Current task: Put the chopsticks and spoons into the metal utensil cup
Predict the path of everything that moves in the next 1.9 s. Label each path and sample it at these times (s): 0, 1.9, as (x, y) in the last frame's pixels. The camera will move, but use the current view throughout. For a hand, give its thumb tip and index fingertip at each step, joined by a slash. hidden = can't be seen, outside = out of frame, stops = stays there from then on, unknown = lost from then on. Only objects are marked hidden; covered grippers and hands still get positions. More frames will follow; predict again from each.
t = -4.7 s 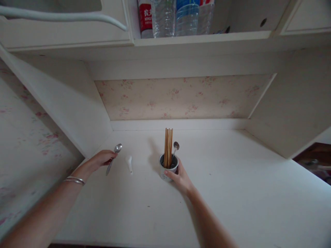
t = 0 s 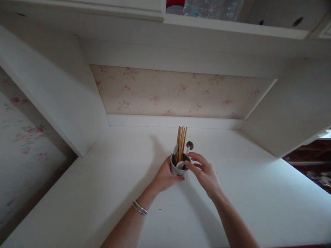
perforated metal utensil cup: (178, 168) (228, 152)
metal spoon: (176, 151) (229, 137)
white ceramic spoon: (181, 165) (238, 145)
left hand: (186, 179)/(181, 157) (183, 178)/(180, 165)
right hand: (186, 162)/(186, 155) (226, 150)/(230, 146)

